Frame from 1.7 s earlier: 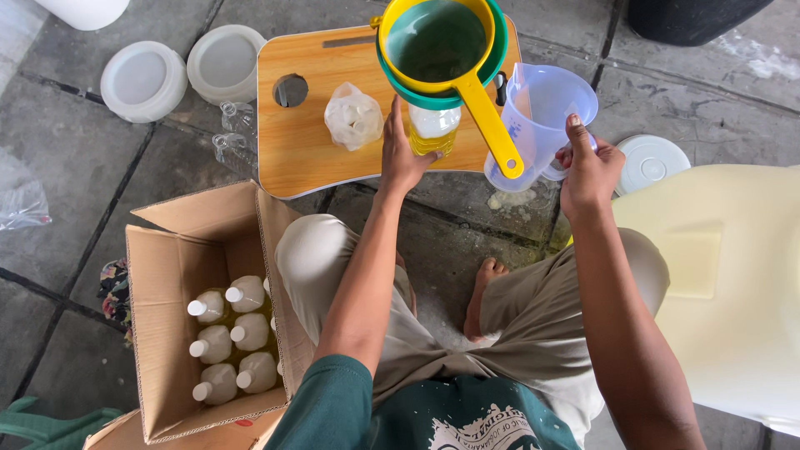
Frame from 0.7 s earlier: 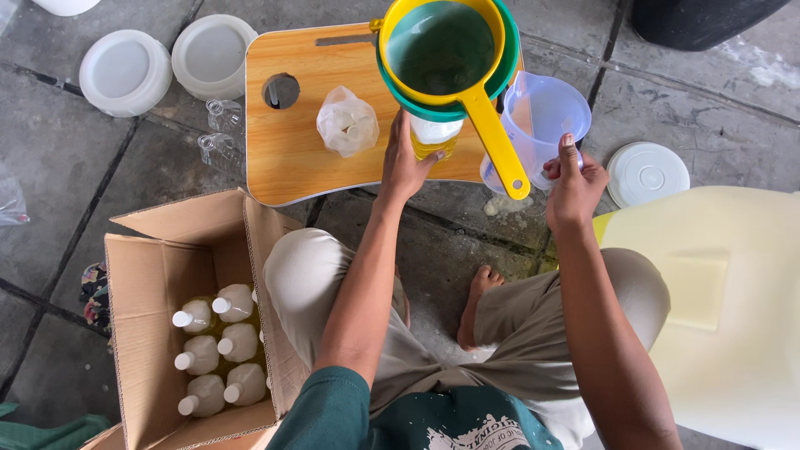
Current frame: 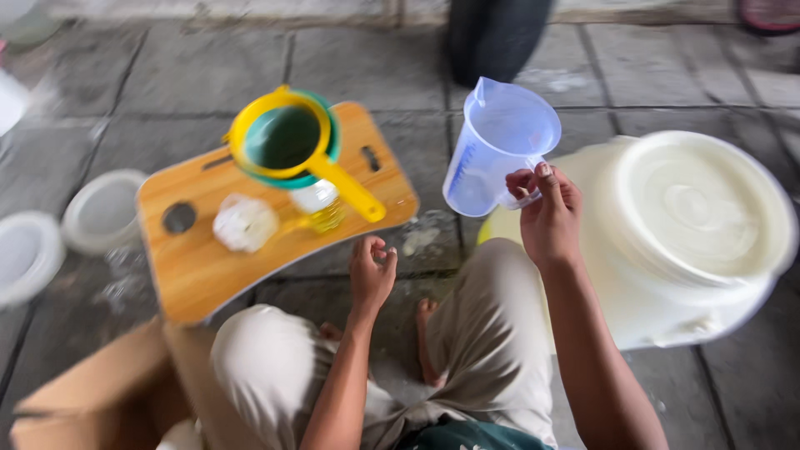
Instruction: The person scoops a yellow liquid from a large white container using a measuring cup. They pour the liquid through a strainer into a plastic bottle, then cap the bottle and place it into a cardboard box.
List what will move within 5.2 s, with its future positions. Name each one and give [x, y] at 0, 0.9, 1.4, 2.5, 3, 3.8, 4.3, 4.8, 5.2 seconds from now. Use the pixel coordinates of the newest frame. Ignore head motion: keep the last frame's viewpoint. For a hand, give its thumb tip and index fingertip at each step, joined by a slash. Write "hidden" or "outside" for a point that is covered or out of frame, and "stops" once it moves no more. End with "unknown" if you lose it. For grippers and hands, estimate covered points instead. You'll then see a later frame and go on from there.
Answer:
translucent blue measuring cup: [500, 148] outside outside outside [738, 198] [624, 237] [626, 234] [621, 224] [623, 217]
large round white container lid: [698, 206] [724, 206] [719, 205] [650, 62] [623, 88] [626, 95] [612, 97] [602, 95] [598, 89]
left hand: [388, 249]/[378, 243] [638, 245]/[628, 202] [643, 249]/[625, 201] [557, 76]/[566, 36] [551, 110]/[585, 79] [562, 125]/[585, 113] [551, 127]/[571, 114] [536, 124]/[558, 108] [528, 120]/[550, 97]
right hand: [545, 163]/[535, 193] outside [799, 253]/outside outside outside [606, 225]/[629, 236] [594, 229]/[614, 240] [604, 219]/[621, 230] [632, 221]/[649, 232]

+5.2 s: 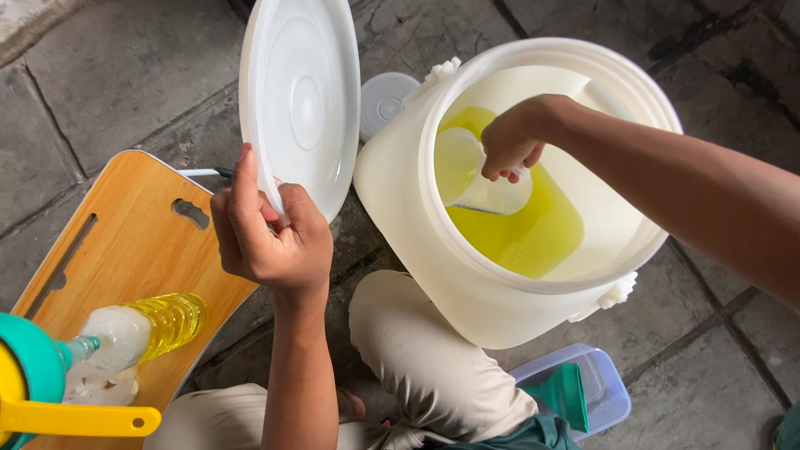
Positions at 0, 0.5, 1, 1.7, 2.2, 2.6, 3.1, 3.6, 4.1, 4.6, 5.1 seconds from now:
translucent blue measuring cup: [481, 175] [523, 179] [584, 139] outside outside outside outside outside outside [277, 133] [73, 280]
large round white container lid: [301, 110] [272, 103] [261, 108] [434, 111] [515, 137] [538, 147] [538, 150] [536, 153] [540, 146] stops
left hand: [257, 183]/[246, 154] [223, 205]/[178, 180] [193, 217]/[131, 183] [323, 152]/[300, 94] [410, 168]/[384, 83] [441, 180]/[424, 112] [506, 155]/[486, 64] [515, 172]/[491, 105] [487, 176]/[474, 110] [210, 335]/[165, 301] outside
right hand: [492, 175]/[515, 182] [567, 187]/[581, 207] [668, 176]/[631, 182] outside outside outside outside outside outside [415, 104]/[447, 174] [109, 251]/[156, 272]

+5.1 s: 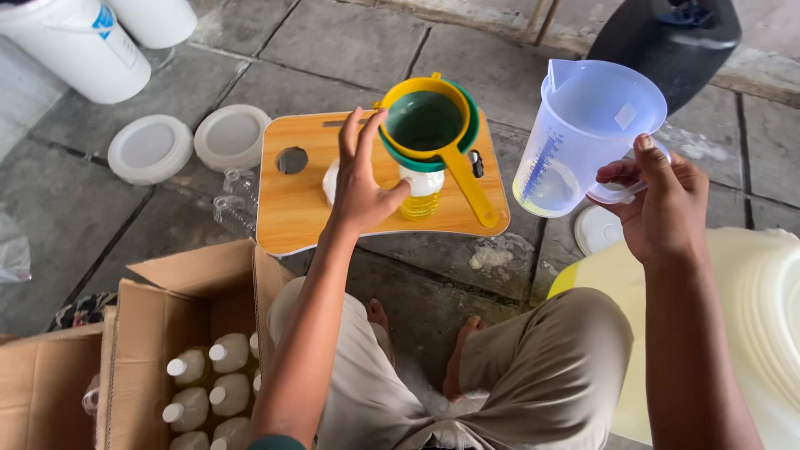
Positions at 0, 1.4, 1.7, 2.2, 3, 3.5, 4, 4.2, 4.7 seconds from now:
translucent blue measuring cup: [585, 135] [522, 95] [519, 93] [519, 85] [514, 77] [513, 75] stops
left hand: [397, 180]/[386, 114] [430, 161]/[401, 116] [429, 163]/[401, 116] [428, 162]/[400, 117] [428, 165]/[399, 122] stops
right hand: [643, 140]/[618, 166] [550, 77]/[566, 88] [544, 69]/[568, 78] [522, 60]/[539, 37] [501, 53]/[514, 30] [490, 52]/[504, 30] [476, 48]/[491, 27] [473, 49]/[488, 28] [470, 47]/[485, 28]

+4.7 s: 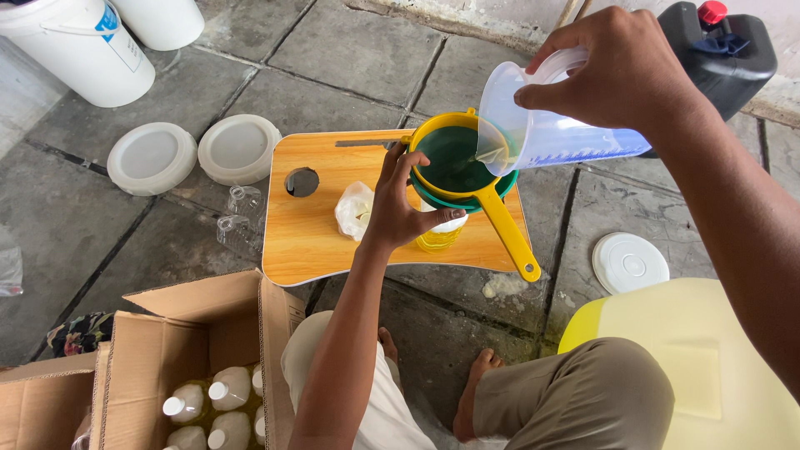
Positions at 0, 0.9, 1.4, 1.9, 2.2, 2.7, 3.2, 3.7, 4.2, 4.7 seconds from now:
translucent blue measuring cup: [556, 122] [553, 128] [551, 128] [553, 126] [551, 129] [556, 127] [556, 111] [554, 113] [564, 117] [596, 164]
left hand: [458, 214]/[428, 165] [459, 212]/[429, 164] [459, 212]/[430, 164] [460, 212]/[430, 165] [460, 213]/[430, 164] [459, 213]/[429, 164] [457, 213]/[429, 163] [458, 213]/[430, 160] [458, 212]/[430, 158] [463, 214]/[431, 144]
right hand: [516, 91]/[534, 71] [518, 95]/[536, 67] [511, 96]/[530, 73] [504, 96]/[525, 74] [505, 100]/[524, 73] [498, 101]/[516, 75] [480, 109]/[497, 82] [476, 110]/[494, 80] [488, 110]/[506, 83] [588, 108]/[611, 112]

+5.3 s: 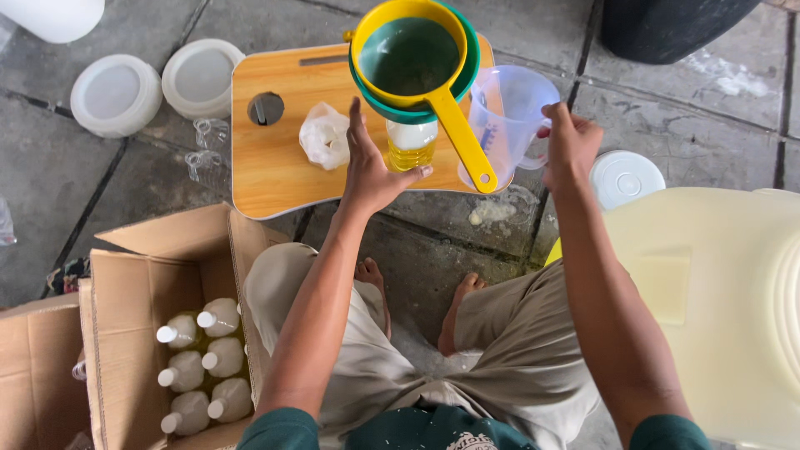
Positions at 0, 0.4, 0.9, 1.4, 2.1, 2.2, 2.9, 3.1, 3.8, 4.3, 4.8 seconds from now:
translucent blue measuring cup: [510, 122] [513, 113] [474, 130] [474, 130] [474, 130] [474, 130] [474, 130] [474, 130] [492, 134] [496, 156] [490, 158]
yellow strainer nested in green funnel: [412, 58] [412, 58] [412, 58] [413, 65] [427, 37] [429, 36] [443, 40] [442, 42] [536, 42] [510, 101] [511, 103]
left hand: [431, 169]/[346, 98] [417, 182]/[381, 149] [410, 172]/[376, 136] [381, 135]/[357, 70] [377, 118]/[340, 45] [382, 123]/[355, 49] [420, 163]/[398, 112] [417, 161]/[397, 112] [462, 169]/[461, 141] [482, 171]/[465, 116] [478, 174]/[469, 123]
right hand: [545, 107]/[543, 128] [527, 135]/[521, 154] [528, 143]/[533, 155] [451, 60]/[442, 46] [465, 51]/[459, 29] [468, 53]/[463, 34] [485, 59]/[485, 50] [486, 59]/[480, 40] [575, 72]/[571, 51] [537, 120]/[539, 119] [545, 115]/[546, 108]

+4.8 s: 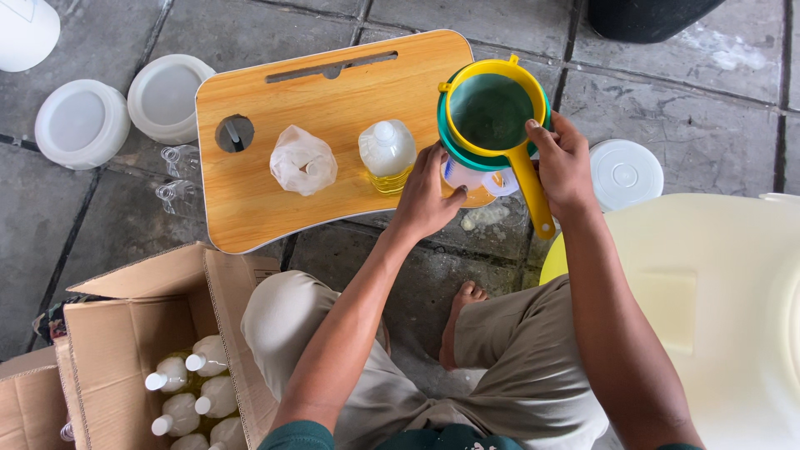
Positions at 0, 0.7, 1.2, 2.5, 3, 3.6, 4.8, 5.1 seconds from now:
small white bottle cap: hidden hidden hidden hidden [289, 155] [295, 172] [394, 123] [387, 128]
left hand: [463, 192]/[450, 137] [438, 200]/[426, 161] [288, 187]/[282, 162] [293, 181]/[285, 162] [296, 182]/[287, 162] [277, 166]/[289, 159] [387, 180]/[368, 123] [385, 179]/[368, 124]
right hand: [530, 125]/[532, 115] [541, 139]/[558, 123] [334, 206]/[319, 201] [308, 179]/[298, 161] [293, 166]/[286, 144] [299, 187]/[300, 158] [401, 132]/[383, 113] [399, 139]/[385, 129]

